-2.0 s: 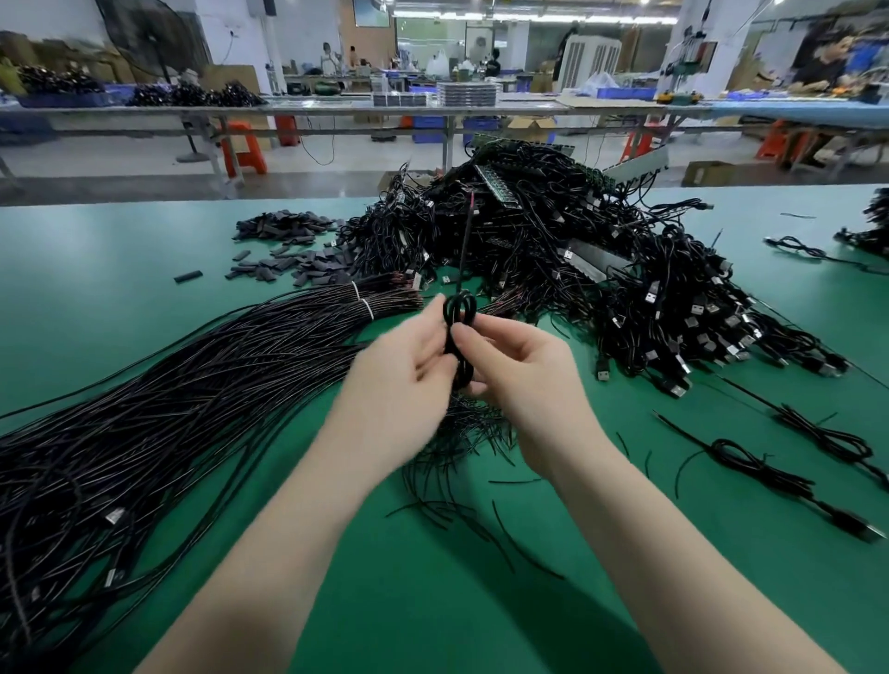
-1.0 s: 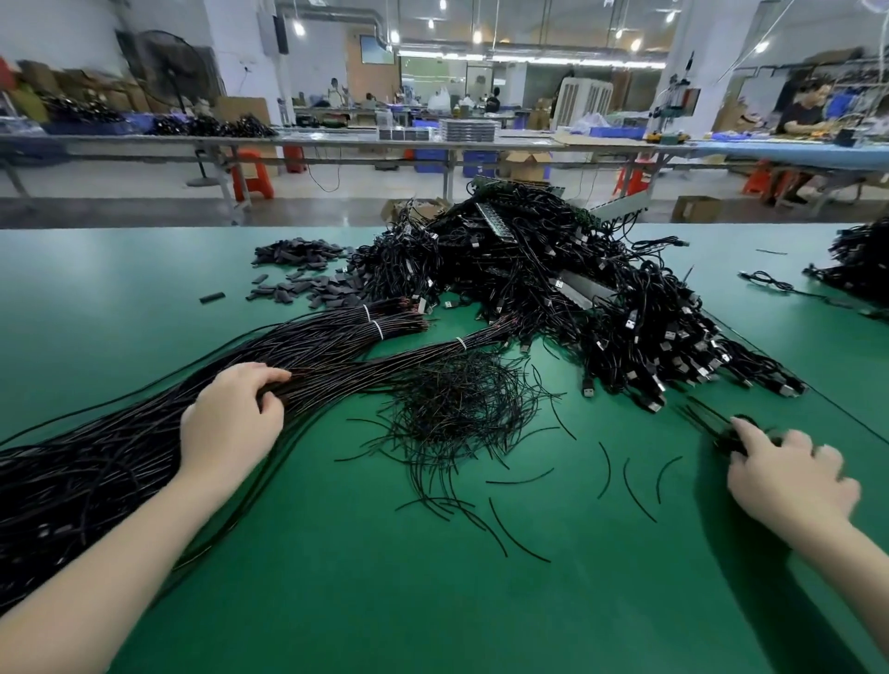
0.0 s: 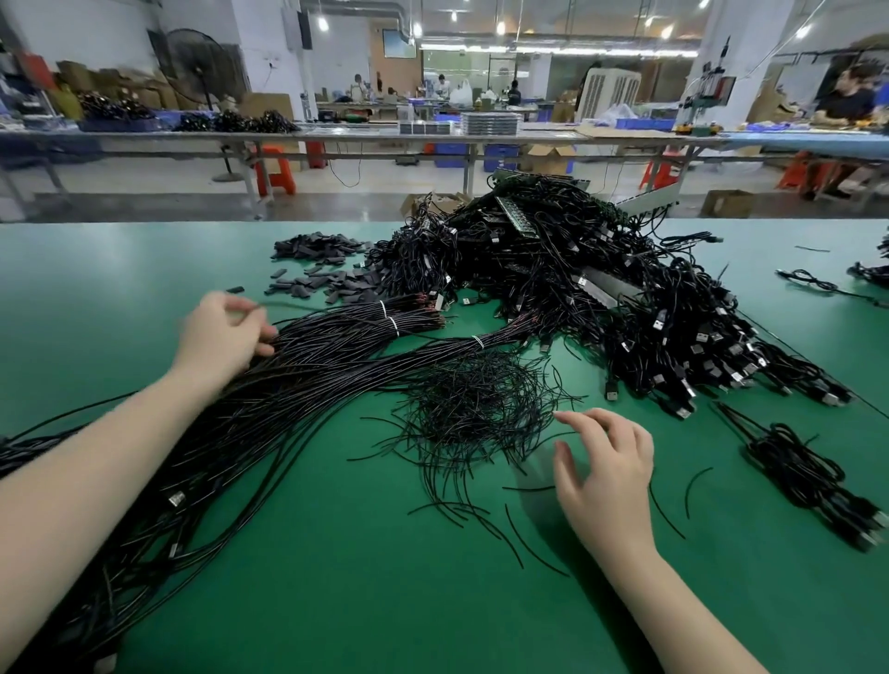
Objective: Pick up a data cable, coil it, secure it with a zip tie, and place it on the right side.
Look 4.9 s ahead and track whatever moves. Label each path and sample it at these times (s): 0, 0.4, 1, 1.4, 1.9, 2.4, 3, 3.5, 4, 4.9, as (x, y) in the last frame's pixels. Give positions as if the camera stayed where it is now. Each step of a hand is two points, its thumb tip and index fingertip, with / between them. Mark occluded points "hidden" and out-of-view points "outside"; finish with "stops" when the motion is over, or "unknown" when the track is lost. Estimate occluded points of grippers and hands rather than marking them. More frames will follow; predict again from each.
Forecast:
black USB data cable: (257, 317) (321, 248) (437, 399) (474, 340) (454, 376) (452, 393) (448, 348) (459, 332) (501, 357) (479, 362)
left hand: (260, 310)/(256, 308) (324, 253)/(319, 242) (339, 386)/(350, 381) (473, 290)/(485, 292) (460, 287)/(507, 299) (474, 299)/(517, 373) (430, 261)/(511, 287) (437, 275)/(495, 283) (511, 346)/(534, 386) (491, 296)/(504, 341)
right hand: (559, 448)/(560, 415) (376, 268)/(409, 206) (672, 372)/(692, 397) (467, 347)/(452, 382) (450, 385)/(431, 416) (474, 419)/(518, 447) (464, 417)/(468, 460) (493, 364)/(456, 386) (537, 329)/(528, 375) (458, 380)/(486, 381)

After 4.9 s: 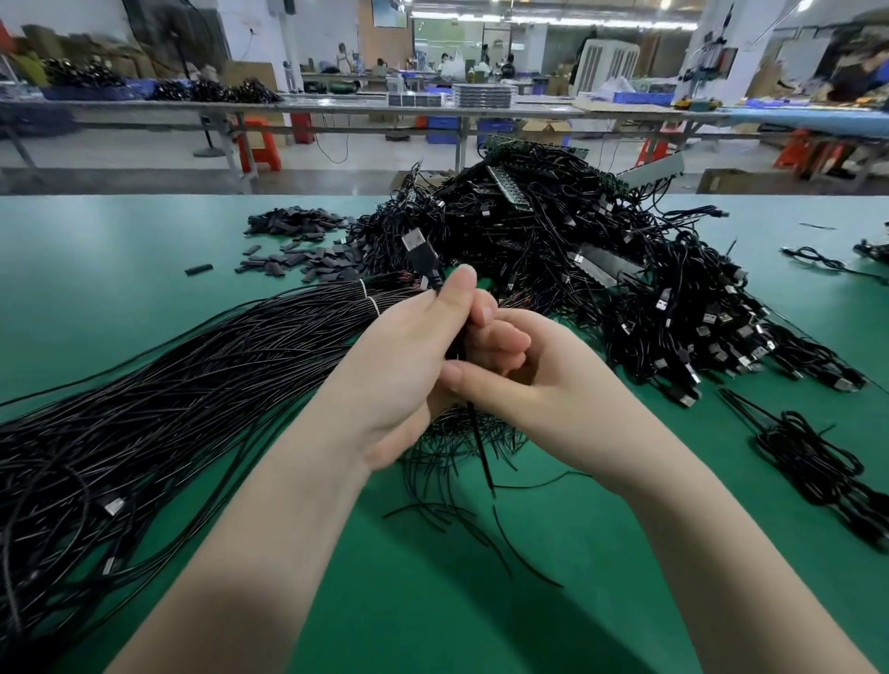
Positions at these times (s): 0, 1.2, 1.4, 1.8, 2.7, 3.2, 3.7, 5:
black USB data cable: (461, 347) (508, 318) (519, 351) (499, 432) (394, 298) (402, 289) (475, 340) (553, 357)
thin black tie: hidden hidden hidden hidden hidden (506, 429) (505, 345) (571, 366)
left hand: (476, 266)/(492, 322) (480, 301)/(508, 305) (476, 344)/(500, 248) (494, 417)/(480, 402) (411, 292)/(426, 311) (411, 288)/(430, 305) (479, 347)/(461, 384) (550, 365)/(577, 380)
right hand: (435, 370)/(470, 370) (505, 323)/(500, 360) (511, 355)/(510, 383) (485, 424)/(501, 453) (511, 418)/(506, 399) (501, 417)/(503, 418) (514, 339)/(513, 342) (583, 363)/(566, 374)

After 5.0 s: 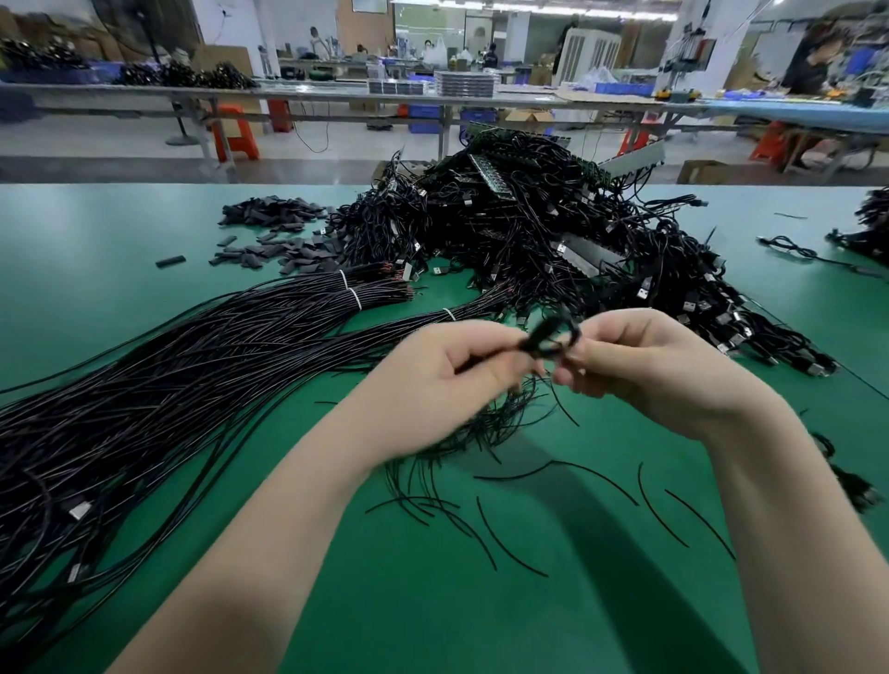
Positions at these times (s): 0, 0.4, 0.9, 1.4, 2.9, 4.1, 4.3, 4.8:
black USB data cable: (535, 347) (476, 326) (480, 327) (473, 317) (449, 316) (453, 307) (473, 310) (457, 318)
thin black tie: (553, 356) (493, 331) (491, 331) (483, 328) (474, 305) (473, 303) (486, 312) (475, 309)
left hand: (532, 355)/(558, 370) (491, 336)/(506, 360) (477, 327)/(497, 352) (475, 318)/(504, 330) (460, 296)/(470, 294) (462, 307)/(464, 296) (473, 315)/(478, 295) (473, 307)/(475, 315)
right hand: (564, 353)/(548, 364) (501, 315)/(485, 274) (496, 317)/(501, 339) (486, 322)/(483, 322) (490, 303)/(473, 310) (484, 301)/(473, 308) (490, 310)/(475, 324) (495, 310)/(484, 298)

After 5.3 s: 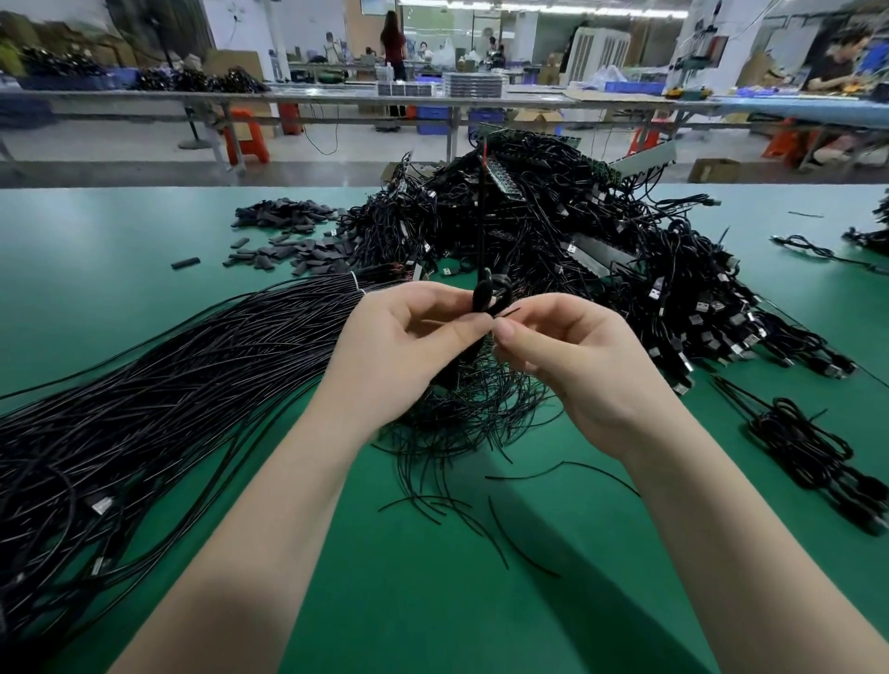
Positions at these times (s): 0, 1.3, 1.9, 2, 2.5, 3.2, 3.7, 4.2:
black USB data cable: (483, 314) (492, 330) (492, 328) (493, 328) (497, 330) (797, 425) (827, 439) (827, 447)
black USB data cable: hidden hidden hidden hidden hidden hidden (256, 388) (205, 298)
left hand: (487, 315)/(496, 298) (490, 319)/(511, 311) (515, 314)/(529, 329) (508, 314)/(531, 335) (489, 314)/(510, 341) (398, 324)/(410, 304) (253, 390)/(254, 383) (196, 282)/(196, 292)
right hand: (497, 328)/(497, 321) (498, 312)/(472, 304) (513, 316)/(493, 292) (512, 314)/(493, 291) (509, 315)/(486, 304) (744, 422)/(731, 381) (752, 462)/(744, 429) (760, 476)/(752, 443)

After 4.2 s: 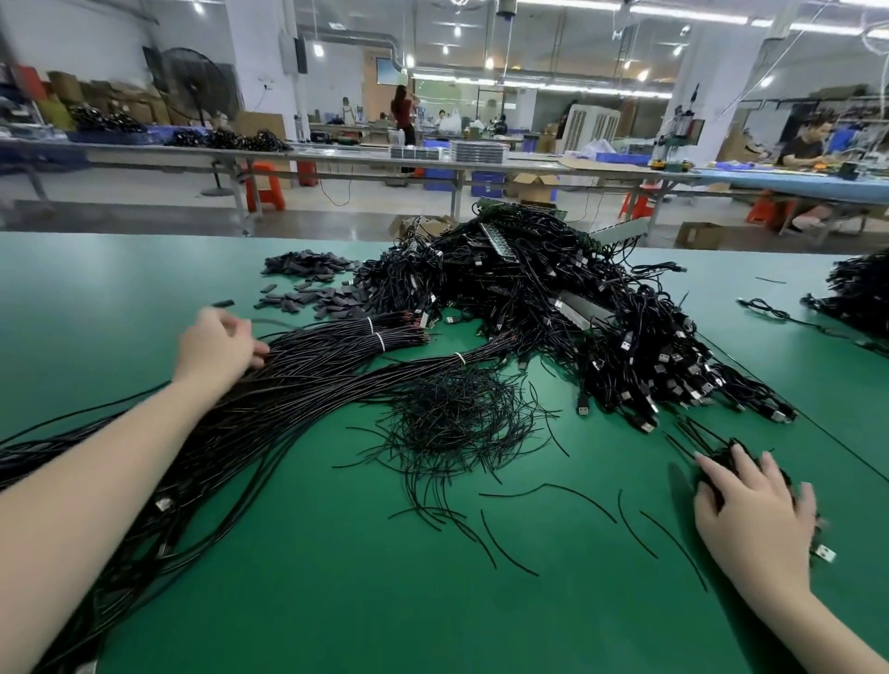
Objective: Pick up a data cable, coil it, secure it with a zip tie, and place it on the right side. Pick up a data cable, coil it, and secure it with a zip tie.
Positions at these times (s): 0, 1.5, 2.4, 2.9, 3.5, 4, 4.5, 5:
black USB data cable: (743, 466) (713, 458) stops
black USB data cable: (253, 333) (498, 380) (480, 343) (482, 367) (437, 348) (453, 385) (452, 359) (470, 362)
left hand: (248, 320)/(245, 328) (470, 295)/(461, 304) (473, 334)/(509, 360) unknown
right hand: (709, 498)/(703, 471) (486, 412)/(475, 391) (501, 340)/(478, 376) (493, 348)/(488, 384) (457, 396)/(454, 429) (519, 329)/(504, 362) (469, 399)/(469, 433) (449, 376)/(483, 392)

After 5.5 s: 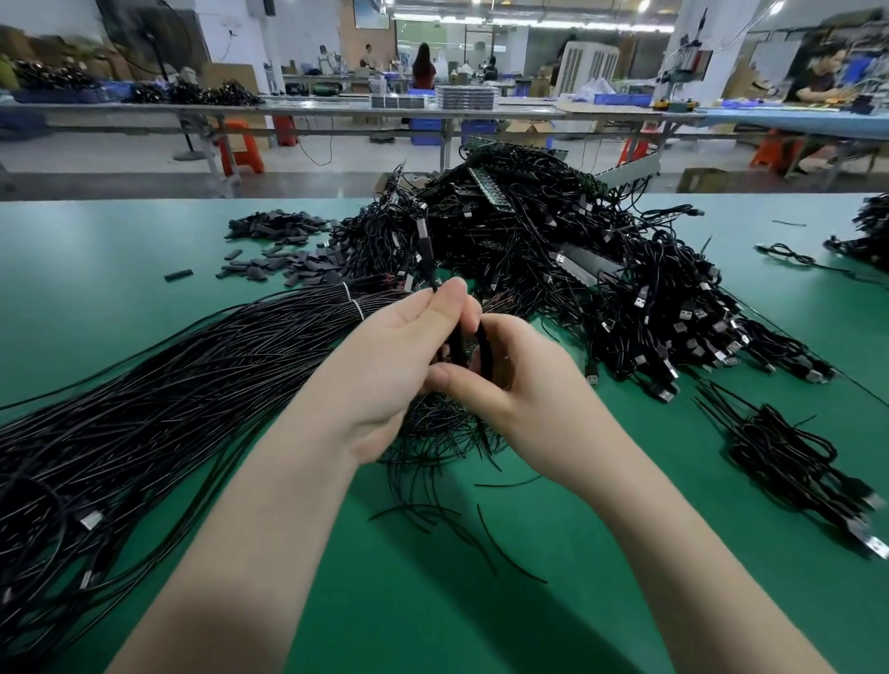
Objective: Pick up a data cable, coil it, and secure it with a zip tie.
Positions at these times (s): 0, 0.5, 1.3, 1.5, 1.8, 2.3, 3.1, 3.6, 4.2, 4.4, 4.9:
black USB data cable: (469, 347) (494, 343) (471, 438) (417, 356) (395, 313) (413, 291) (481, 330) (486, 343) (515, 395) (561, 440) (485, 345)
thin black tie: hidden hidden hidden hidden hidden (479, 419) (512, 335) (510, 338) (520, 380) (556, 411) (513, 332)
left hand: (467, 282)/(478, 331) (468, 320)/(483, 325) (482, 439)/(460, 428) (423, 360)/(423, 381) (388, 273)/(417, 293) (412, 288)/(433, 319) (477, 337)/(480, 370) (490, 351)/(455, 392) (513, 380)/(478, 405) (553, 441)/(550, 465) (501, 310)/(525, 343)
right hand: (423, 370)/(452, 353) (493, 353)/(485, 384) (461, 440)/(475, 469) (500, 362)/(491, 370) (469, 432)/(467, 405) (477, 408)/(479, 411) (530, 305)/(522, 314) (530, 305)/(513, 320) (515, 377)/(522, 373) (561, 407)/(561, 408) (519, 324)/(523, 346)

